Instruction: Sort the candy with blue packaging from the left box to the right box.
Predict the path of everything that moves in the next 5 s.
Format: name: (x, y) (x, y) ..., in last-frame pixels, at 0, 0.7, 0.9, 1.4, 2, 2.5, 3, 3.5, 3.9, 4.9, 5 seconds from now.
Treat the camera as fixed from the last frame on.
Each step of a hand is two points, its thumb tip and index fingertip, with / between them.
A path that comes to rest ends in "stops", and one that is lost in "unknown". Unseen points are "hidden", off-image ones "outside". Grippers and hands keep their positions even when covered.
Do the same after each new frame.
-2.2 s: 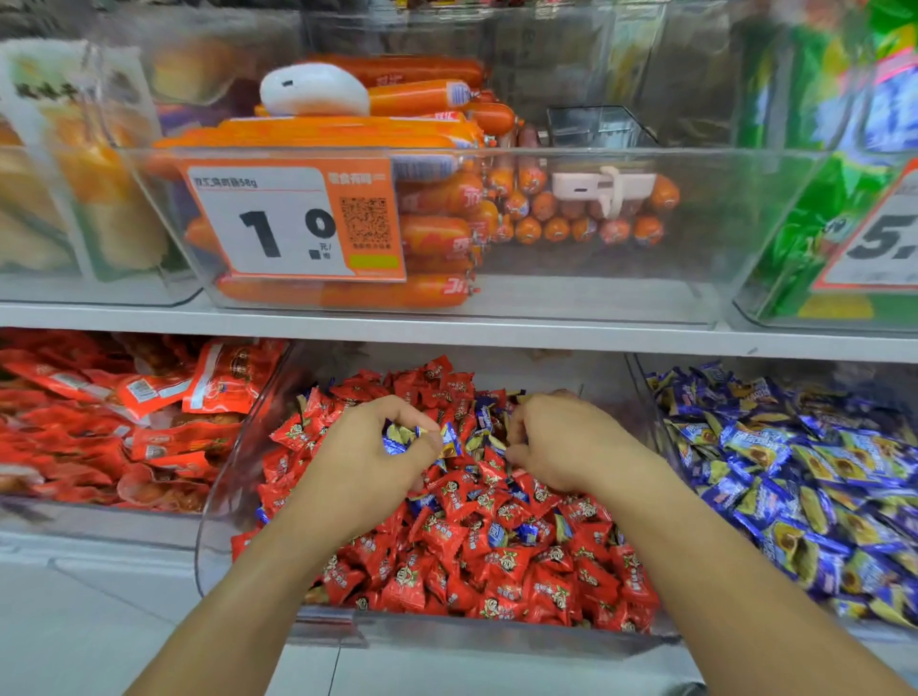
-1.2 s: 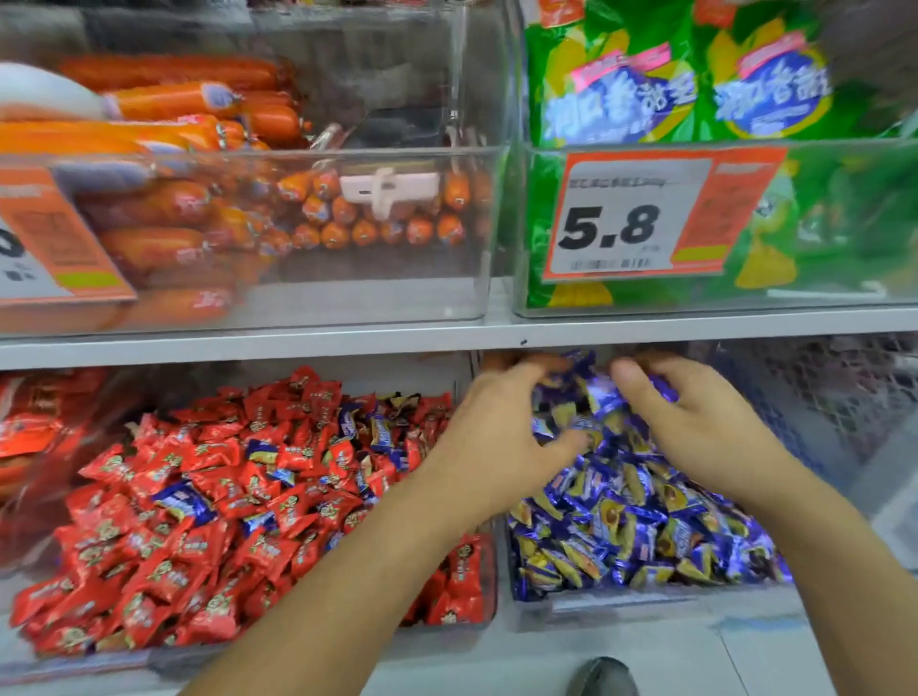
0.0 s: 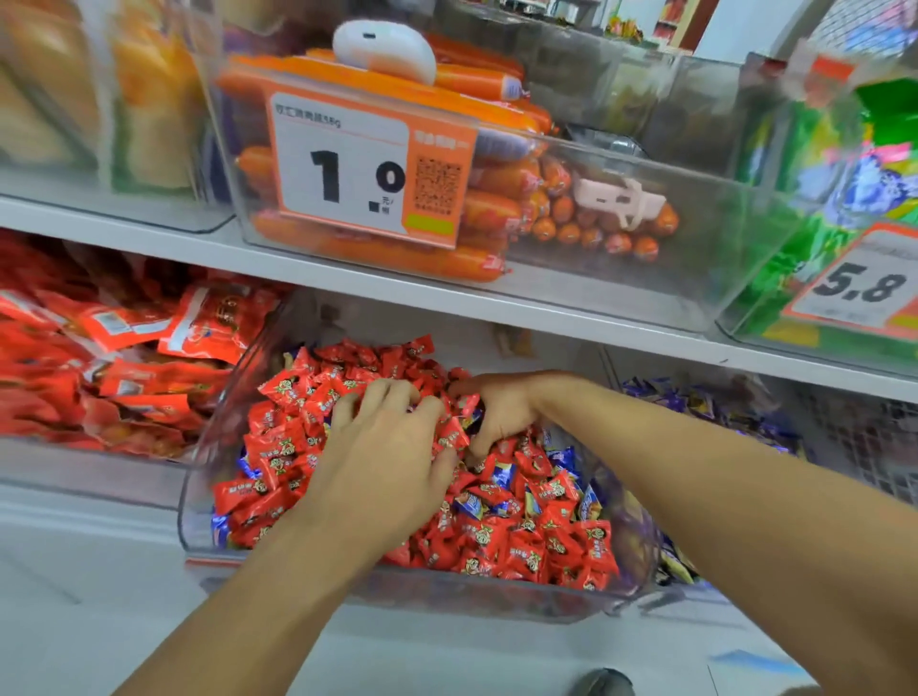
bunch of blue-wrapped candies: hidden (448, 482) (446, 469) (471, 411) (497, 455) (493, 413) (578, 535) (432, 403) (451, 413) (570, 399) (605, 394)
bunch of blue-wrapped candies: hidden hidden hidden (542, 495) (536, 485) (564, 424) (621, 422) (529, 384) (494, 449) (645, 404) (696, 402)
left hand: (457, 448)/(441, 423) (470, 493)/(470, 441) (473, 480)/(463, 454) (471, 409)/(478, 405) (515, 476)/(493, 454) (524, 413)/(476, 436) (579, 528)/(583, 520) (457, 413)/(457, 407) (471, 429)/(450, 422) (625, 383)/(593, 405) (659, 377)/(620, 406)
right hand: (465, 468)/(446, 402) (520, 555)/(476, 417) (518, 527)/(504, 402) (569, 489)/(511, 423) (542, 545)/(499, 460) (539, 443)/(540, 425) (601, 426)/(601, 413) (508, 389)/(504, 404) (468, 495)/(468, 455) (624, 409)/(612, 384) (679, 409)/(669, 398)

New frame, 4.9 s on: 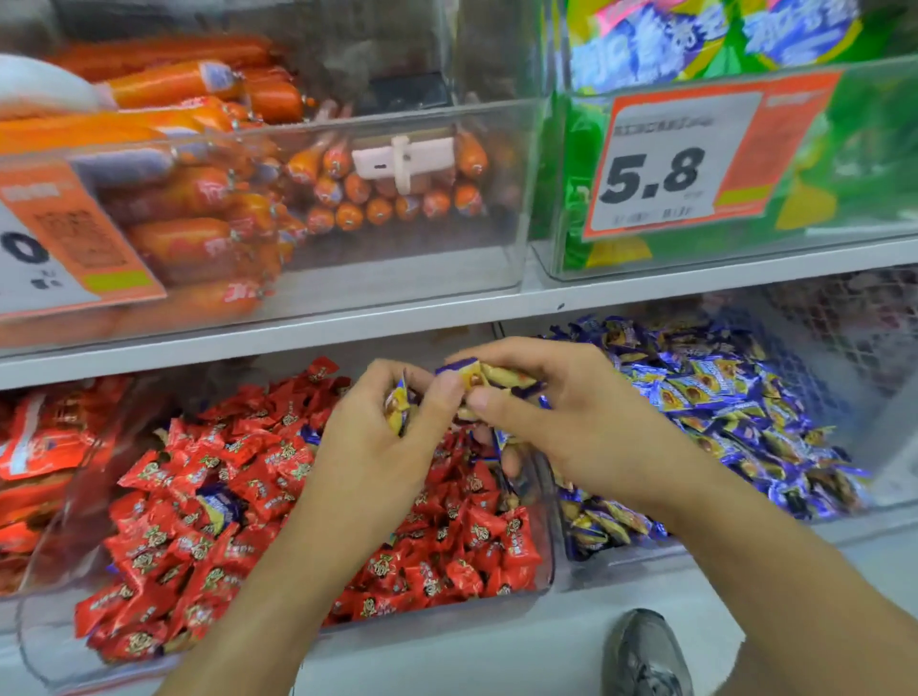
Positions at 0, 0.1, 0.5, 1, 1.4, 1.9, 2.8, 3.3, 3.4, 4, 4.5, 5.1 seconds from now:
bunch of blue-wrapped candies: (400, 405) (435, 388) (591, 385) hidden hidden hidden hidden hidden hidden hidden hidden hidden
bunch of blue-wrapped candies: (491, 382) (554, 358) (633, 354) hidden hidden hidden hidden hidden hidden hidden hidden hidden
bunch of blue-wrapped candies: hidden hidden hidden hidden (308, 469) (317, 473) (280, 455) (259, 445) (257, 440) (240, 438) (311, 497) (208, 441)
bunch of blue-wrapped candies: hidden hidden hidden hidden hidden (386, 453) (388, 434) (372, 422) (358, 449) (387, 484) (386, 471) (356, 446)
left hand: (447, 371)/(443, 398) (475, 354)/(471, 390) (621, 402)/(603, 323) (377, 481)/(370, 457) (335, 477)/(341, 444) (312, 467)/(328, 460) (314, 441)/(292, 456) (309, 456)/(285, 460) (300, 439)/(275, 451) (306, 443)/(273, 417) (331, 501)/(317, 487) (240, 441)/(220, 439)
right hand: (472, 393)/(449, 370) (538, 372)/(524, 363) (634, 328)/(606, 312) (387, 425)/(367, 401) (380, 472)/(354, 436) (383, 471)/(348, 451) (381, 449)/(404, 435) (311, 442)/(341, 445) (304, 500)/(344, 470) (370, 537)/(367, 493) (363, 499)/(349, 496) (328, 464)/(368, 461)

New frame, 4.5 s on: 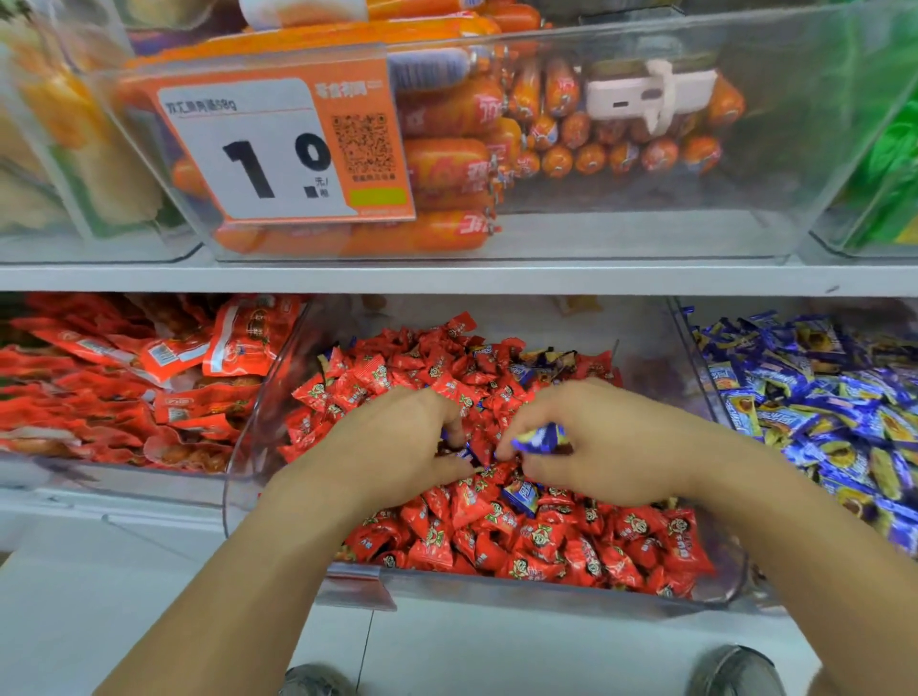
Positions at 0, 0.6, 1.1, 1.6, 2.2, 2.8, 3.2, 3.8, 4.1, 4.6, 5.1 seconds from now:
bunch of blue-wrapped candies: (456, 448) (383, 374) (355, 433) (402, 393) (917, 403) hidden hidden hidden hidden hidden hidden
bunch of blue-wrapped candies: (541, 439) (521, 408) (431, 420) (484, 377) outside hidden hidden hidden hidden hidden hidden
left hand: (477, 457)/(460, 440) (411, 380)/(392, 375) (383, 443)/(361, 417) (449, 396)/(441, 384) outside/(883, 458) (686, 396)/(670, 372) (579, 475)/(577, 418) (562, 481)/(567, 430) (572, 484)/(571, 433) (517, 463)/(502, 400) (514, 500)/(490, 343)
right hand: (516, 462)/(498, 456) (492, 420)/(529, 425) (410, 414)/(426, 432) (447, 355)/(458, 414) outside outside (592, 390)/(564, 350) (645, 452)/(579, 398) (621, 444)/(553, 397) (514, 433)/(519, 387) (457, 471)/(454, 406)

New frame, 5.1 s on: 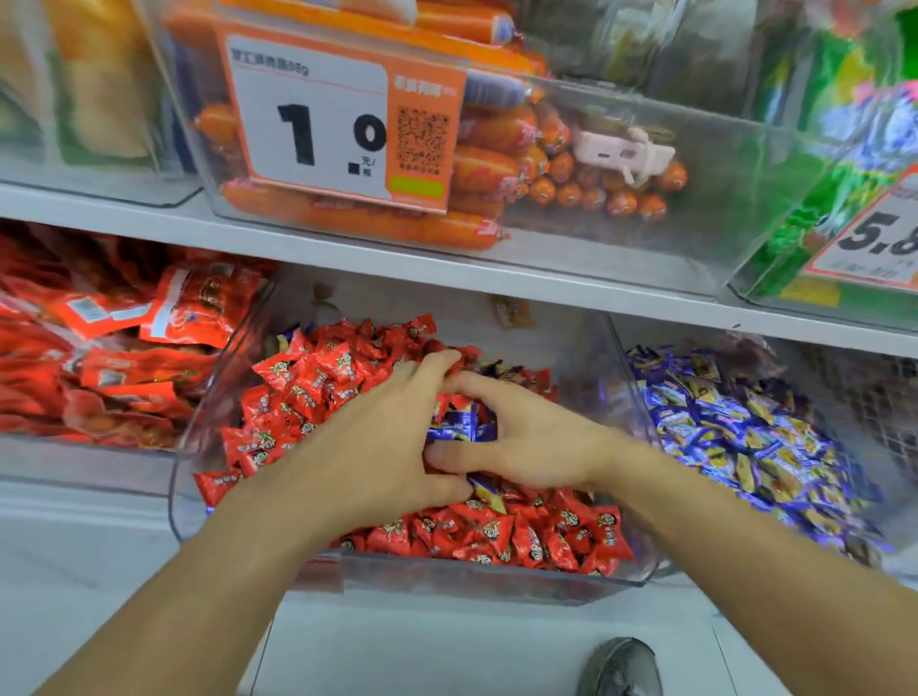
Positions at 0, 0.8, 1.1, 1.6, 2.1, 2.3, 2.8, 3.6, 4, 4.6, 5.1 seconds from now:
bunch of blue-wrapped candies: (453, 425) (413, 399) (448, 406) (433, 399) (430, 394) (436, 407) (432, 412) (421, 422) (437, 406) (695, 368) hidden
bunch of blue-wrapped candies: hidden (476, 486) (476, 486) (476, 486) (476, 486) (476, 486) (485, 475) (469, 470) (511, 427) (740, 373) hidden
left hand: (480, 482)/(469, 338) (440, 389)/(427, 407) (477, 407)/(484, 401) (448, 397)/(452, 412) (479, 372)/(439, 407) (495, 406)/(441, 415) (478, 414)/(473, 400) (461, 425)/(465, 422) (463, 378)/(463, 383) (739, 371)/(747, 367) (773, 484)/(733, 404)
right hand: (425, 455)/(421, 396) (495, 420)/(491, 406) (496, 447)/(476, 405) (504, 448)/(491, 373) (507, 452)/(515, 433) (506, 486)/(500, 437) (476, 493)/(455, 439) (468, 495)/(448, 446) (520, 432)/(529, 427) (741, 382)/(745, 360) (876, 437)/(873, 405)

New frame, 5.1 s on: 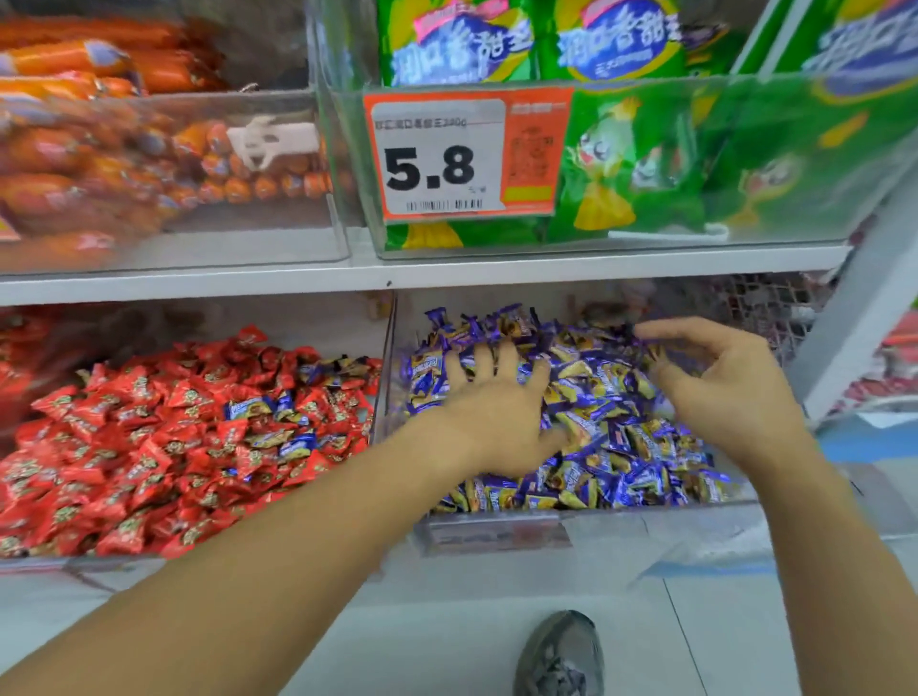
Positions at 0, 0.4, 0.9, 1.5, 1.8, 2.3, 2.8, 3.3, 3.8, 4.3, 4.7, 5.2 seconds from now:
bunch of blue-wrapped candies: hidden hidden (265, 406) (236, 410) (230, 392) (208, 373) (219, 377) (221, 383) (220, 391) (272, 377) (505, 337) hidden
bunch of blue-wrapped candies: hidden hidden hidden (319, 370) (295, 361) (322, 372) (345, 381) (338, 366) (343, 343) (303, 387) (562, 338) hidden
left hand: (565, 432)/(539, 358) (441, 391)/(450, 357) (231, 407)/(245, 404) (221, 405)/(244, 379) (215, 387)/(232, 354) (226, 372)/(227, 341) (220, 372)/(238, 356) (223, 379)/(241, 364) (223, 385)/(239, 370) (302, 379)/(304, 359) (504, 356)/(527, 316) (293, 445)/(309, 408)
right hand: (654, 365)/(631, 333) (576, 399)/(563, 366) (279, 387)/(277, 352) (308, 398)/(305, 359) (311, 376)/(282, 361) (287, 381)/(259, 338) (356, 388)/(340, 378) (336, 378)/(323, 355) (340, 365)/(338, 355) (258, 400)/(266, 366) (565, 345)/(554, 338) (331, 377)/(318, 362)

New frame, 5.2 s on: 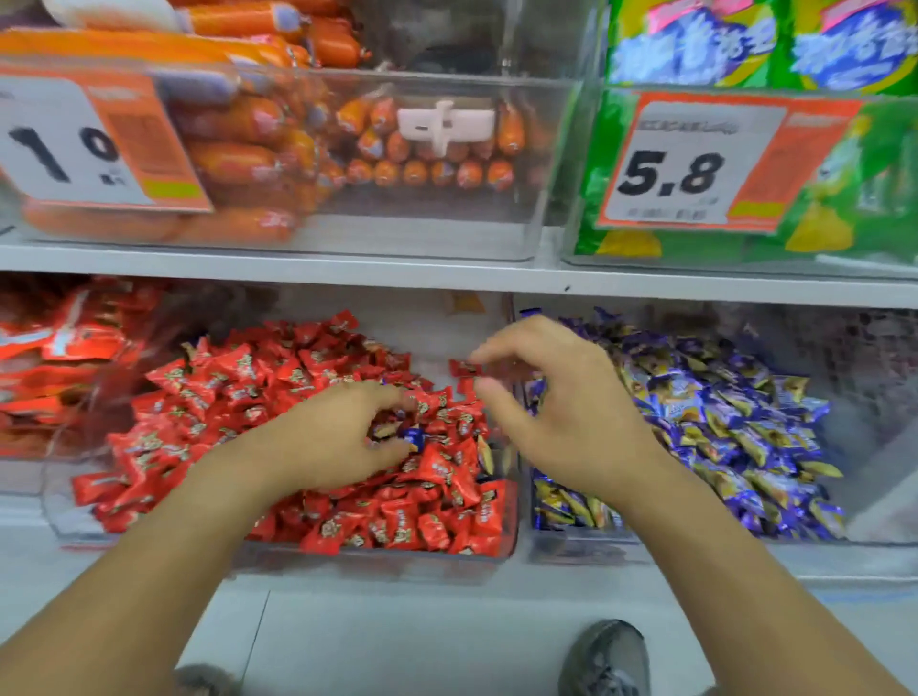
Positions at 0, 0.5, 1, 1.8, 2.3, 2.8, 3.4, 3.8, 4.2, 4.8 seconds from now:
blue-wrapped candy: hidden hidden (326, 398) (324, 389) (314, 387) (292, 374) (285, 371) (304, 361) (357, 351) hidden
bunch of blue-wrapped candies: hidden (379, 392) (421, 377) (417, 362) (399, 367) (391, 379) (410, 405) (394, 357) (414, 345) (682, 343)
left hand: (409, 440)/(419, 403) (359, 429)/(370, 386) (318, 368)/(343, 361) (321, 354)/(304, 377) (316, 359)/(315, 363) (290, 343)/(290, 350) (283, 339)/(282, 347) (294, 330)/(295, 336) (382, 318)/(392, 334) (607, 349)/(616, 311)
right hand: (483, 380)/(471, 363) (391, 458)/(385, 412) (429, 392)/(392, 374) (391, 387)/(399, 383) (365, 394)/(392, 383) (369, 398)/(374, 408) (403, 434)/(387, 403) (372, 370)/(387, 352) (396, 322)/(410, 322) (658, 347)/(660, 318)

